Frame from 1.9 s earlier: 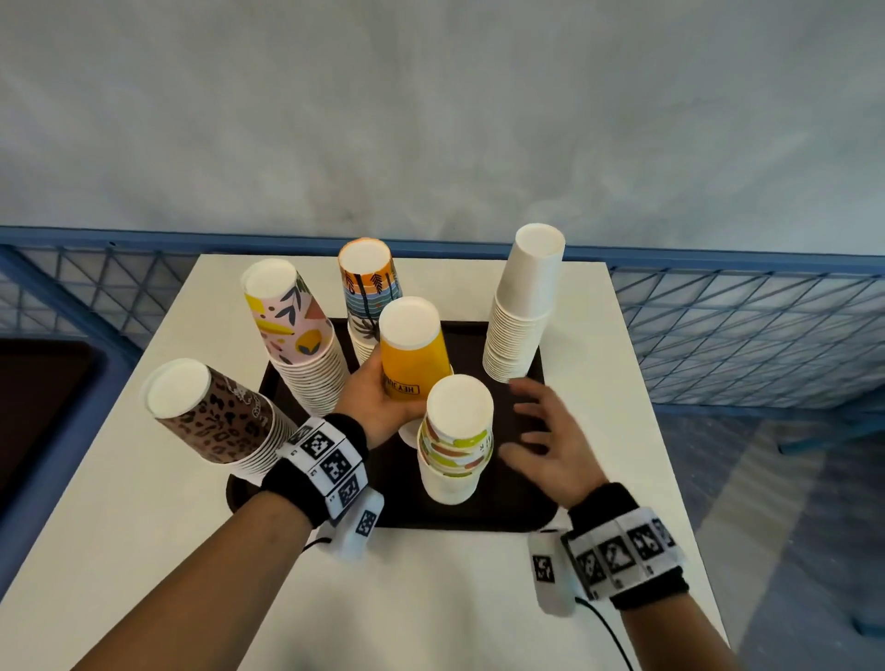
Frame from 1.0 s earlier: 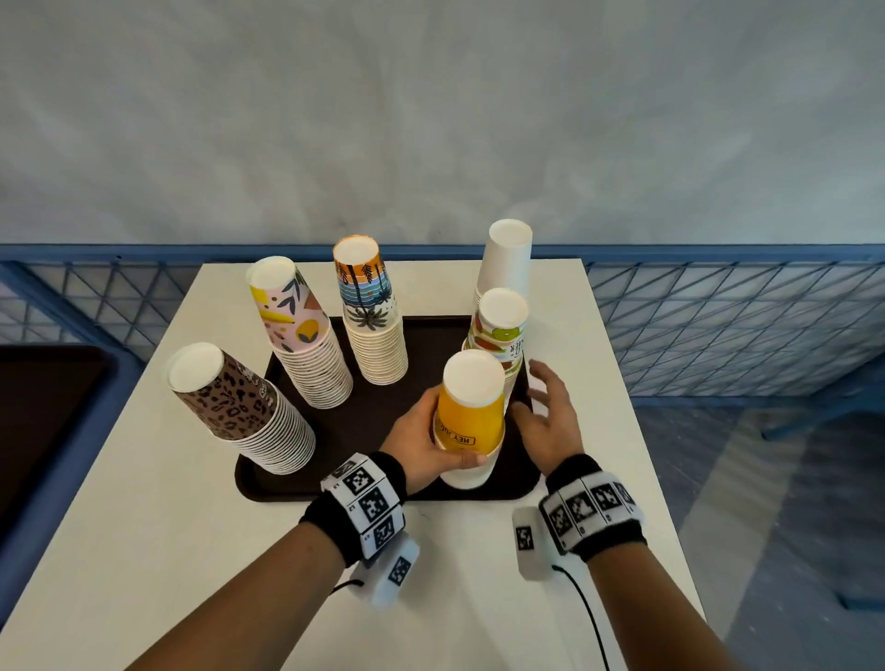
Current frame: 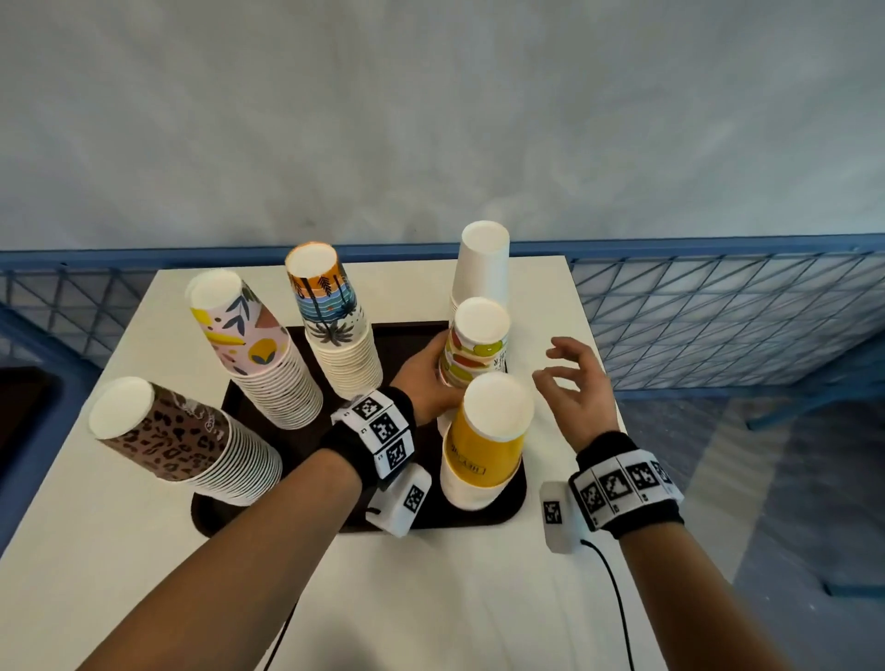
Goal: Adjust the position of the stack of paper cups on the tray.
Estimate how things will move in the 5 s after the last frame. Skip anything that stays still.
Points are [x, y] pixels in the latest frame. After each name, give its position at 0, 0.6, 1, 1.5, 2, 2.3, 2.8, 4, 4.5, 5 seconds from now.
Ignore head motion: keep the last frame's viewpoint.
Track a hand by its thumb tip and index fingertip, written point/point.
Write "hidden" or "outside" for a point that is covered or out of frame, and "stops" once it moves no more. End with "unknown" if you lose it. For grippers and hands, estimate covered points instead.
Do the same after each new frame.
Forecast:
yellow paper cup stack: [485, 443] [485, 443] [485, 443] [485, 443] [485, 443] [485, 443] [474, 443] [496, 405] stops
green and red patterned cup stack: [473, 351] [420, 313] [419, 294] stops
leopard print cup stack: [187, 441] [187, 441] [187, 441] [187, 441] [187, 441] [187, 441] [186, 446] [404, 417] [401, 414] [399, 406]
palm tree print cup stack: [333, 321] [333, 321] [333, 321] [333, 321] [333, 321] [333, 321] [333, 321] [333, 321] [343, 308] [350, 341]
left hand: [488, 394]/[467, 327] [444, 330]/[403, 292] [447, 305]/[399, 275] [437, 306]/[396, 272] [423, 350]/[394, 329] [405, 424]/[394, 404] [251, 487]/[162, 467] [387, 462]/[363, 380] [352, 304]/[270, 244] [359, 348]/[309, 301]
right hand: [534, 369]/[549, 338] [461, 336]/[496, 275] [461, 330]/[490, 277] [462, 331]/[491, 278] [510, 394]/[505, 367] [508, 471]/[491, 421] [437, 475]/[495, 418] [461, 448]/[522, 408] [367, 469]/[428, 425] [376, 447]/[438, 406]

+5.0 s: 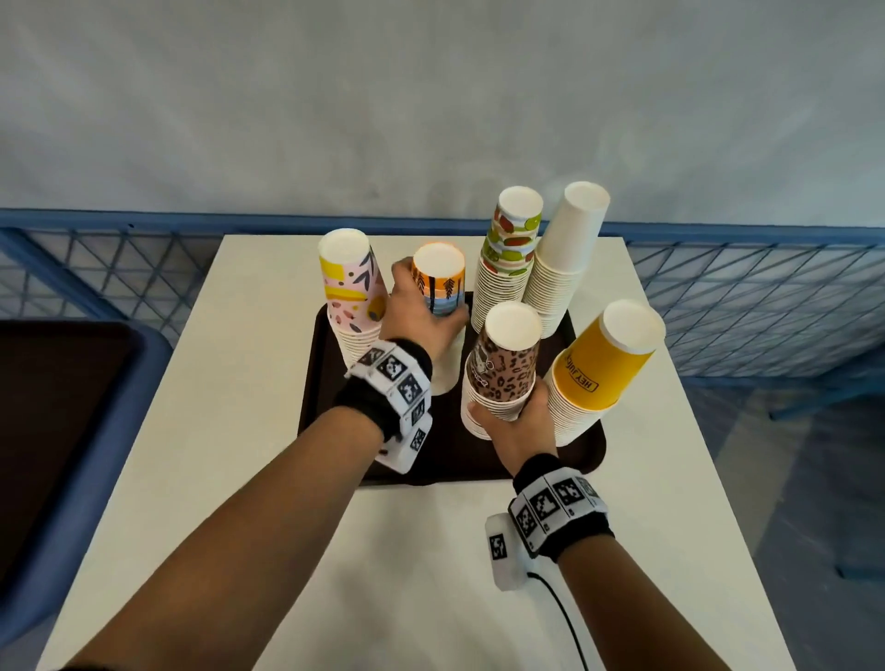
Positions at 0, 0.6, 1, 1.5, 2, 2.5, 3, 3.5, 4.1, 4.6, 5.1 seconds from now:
leopard print cup stack: [501, 368] [467, 304] [460, 285] [460, 285] [460, 285] [446, 273] [445, 266] stops
palm tree print cup stack: [441, 307] [426, 364] [437, 359] [450, 374] [432, 383] [432, 383] [432, 383] [432, 383] [432, 383] [425, 370] [426, 367]
pink abstract patterned cup stack: [355, 300] [355, 300] [355, 300] [359, 306] [363, 303] [386, 279] [386, 268] [389, 263] stops
left hand: [467, 312]/[417, 265] [456, 378]/[422, 325] [469, 370]/[415, 314] [385, 344]/[332, 312] [389, 340]/[346, 294] [402, 319]/[372, 274] [397, 308]/[366, 264] [394, 307]/[368, 270] [396, 306]/[356, 280] [437, 444]/[398, 353] [457, 402]/[411, 349]
right hand: [470, 407]/[523, 373] [445, 345]/[485, 311] [437, 424]/[455, 354] [435, 417]/[469, 355] [445, 360]/[487, 326] [443, 340]/[470, 319] [445, 323]/[463, 314] [446, 311]/[463, 320] [456, 350]/[461, 340] [508, 440]/[516, 430] [549, 410]/[619, 373]

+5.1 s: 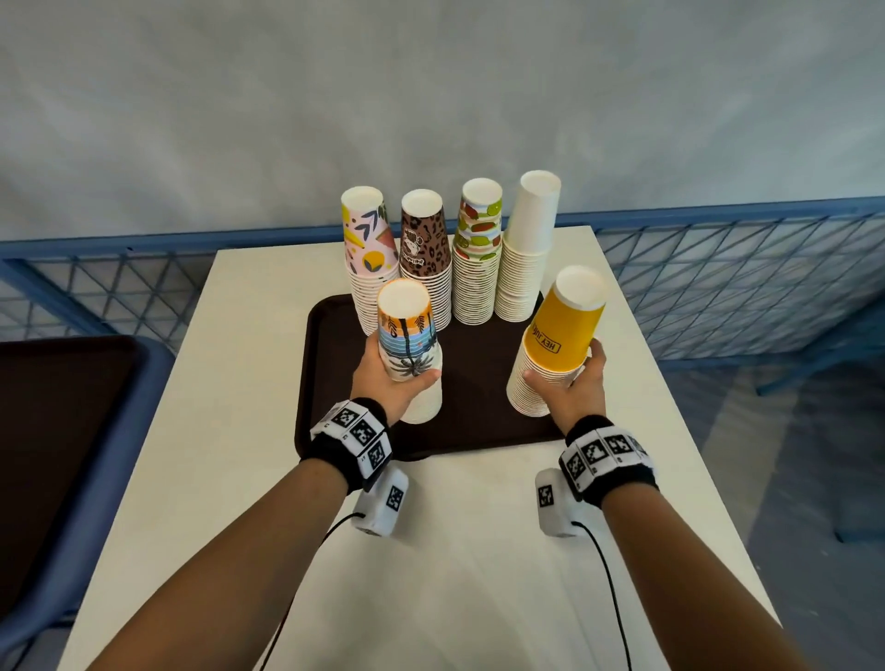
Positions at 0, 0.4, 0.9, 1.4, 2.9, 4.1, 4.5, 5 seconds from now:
yellow paper cup stack: [557, 340] [503, 338] [397, 318] [364, 292] [309, 292] [384, 354] [366, 331] [365, 328]
palm tree print cup stack: [409, 347] [358, 362] [321, 353] [358, 370] [366, 300] [290, 274] [274, 236] [257, 215]
left hand: [437, 373]/[393, 331] [385, 389]/[347, 348] [353, 385]/[320, 341] [369, 428]/[355, 365] [326, 317]/[292, 281] [350, 307]/[314, 277] [330, 272]/[297, 245] [314, 307]/[271, 266]
right hand: [523, 377]/[585, 340] [477, 370]/[526, 327] [384, 363]/[421, 312] [376, 421]/[380, 358] [370, 357]/[401, 306] [367, 398]/[393, 330] [353, 373]/[376, 310] [350, 375]/[378, 312]

